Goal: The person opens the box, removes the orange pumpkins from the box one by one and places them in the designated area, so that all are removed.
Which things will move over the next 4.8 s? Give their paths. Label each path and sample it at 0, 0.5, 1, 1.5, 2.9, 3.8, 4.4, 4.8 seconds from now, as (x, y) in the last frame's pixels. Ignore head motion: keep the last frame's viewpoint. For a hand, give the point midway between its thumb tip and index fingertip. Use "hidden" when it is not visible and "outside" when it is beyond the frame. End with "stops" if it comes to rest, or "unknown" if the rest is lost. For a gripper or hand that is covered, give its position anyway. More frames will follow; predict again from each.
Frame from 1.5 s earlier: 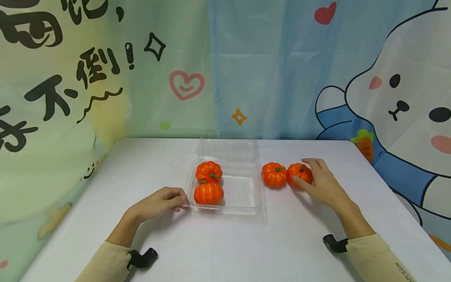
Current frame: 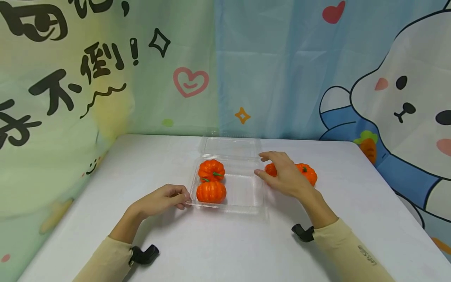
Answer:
small orange pumpkin: (211, 192) (211, 192) (211, 192) (211, 192) (211, 193) (220, 187) (234, 181) (244, 178)
right hand: (262, 163) (249, 168) (238, 174) (231, 181) (222, 189) (231, 184) (243, 179) (252, 176)

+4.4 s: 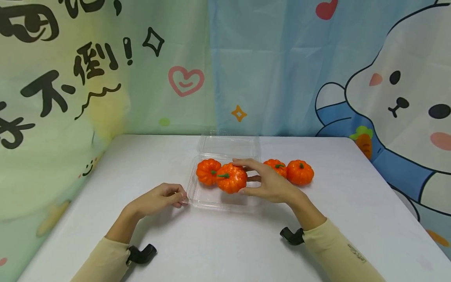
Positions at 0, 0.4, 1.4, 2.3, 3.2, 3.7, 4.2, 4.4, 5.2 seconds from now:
small orange pumpkin: (231, 179) (241, 175) (258, 170) (281, 170) (311, 166) (317, 165) (329, 165) (330, 166) (329, 169)
right hand: (241, 177) (249, 174) (265, 171) (287, 171) (313, 167) (320, 164) (334, 164) (333, 164) (331, 168)

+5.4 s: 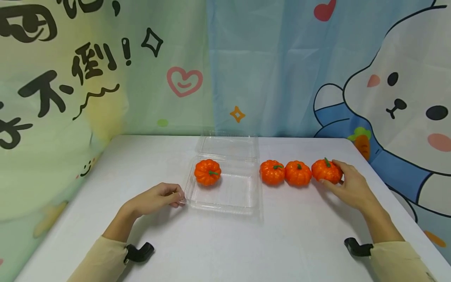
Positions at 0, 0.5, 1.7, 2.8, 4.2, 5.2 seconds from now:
right hand: (329, 170) (329, 175) (305, 158) (277, 157) (253, 157) (236, 160)

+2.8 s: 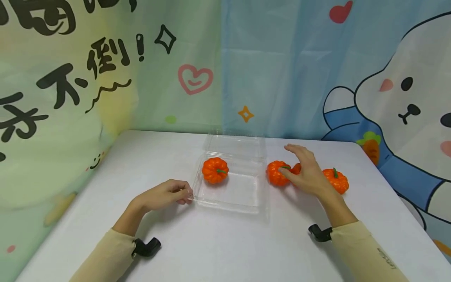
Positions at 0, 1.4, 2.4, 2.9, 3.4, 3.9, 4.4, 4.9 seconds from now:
small orange pumpkin: (215, 171) (215, 171) (215, 171) (215, 171) (215, 171) (216, 172) (215, 177) (215, 183)
right hand: (285, 158) (261, 158) (244, 160) (238, 162) (233, 164) (230, 166) (226, 174) (221, 181)

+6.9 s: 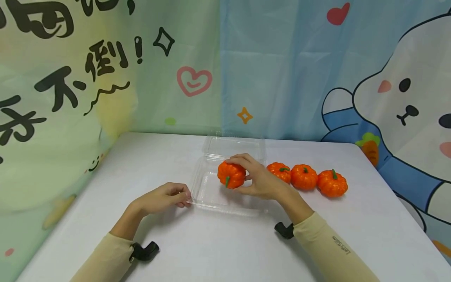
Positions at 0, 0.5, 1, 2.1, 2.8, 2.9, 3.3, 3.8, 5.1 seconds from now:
small orange pumpkin: (231, 174) (241, 170) (250, 167) (273, 162) (290, 164) (292, 164) (303, 166) (320, 166) (350, 167)
right hand: (236, 176) (244, 171) (254, 166) (275, 163) (291, 164) (294, 164) (304, 164) (322, 163) (353, 165)

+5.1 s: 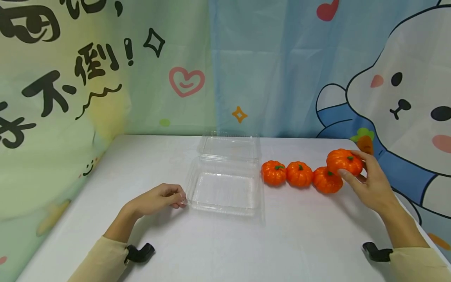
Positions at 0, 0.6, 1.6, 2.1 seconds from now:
small orange pumpkin: (345, 163) (358, 170) (360, 181) (357, 184)
right hand: (348, 160) (361, 165) (363, 175) (362, 179)

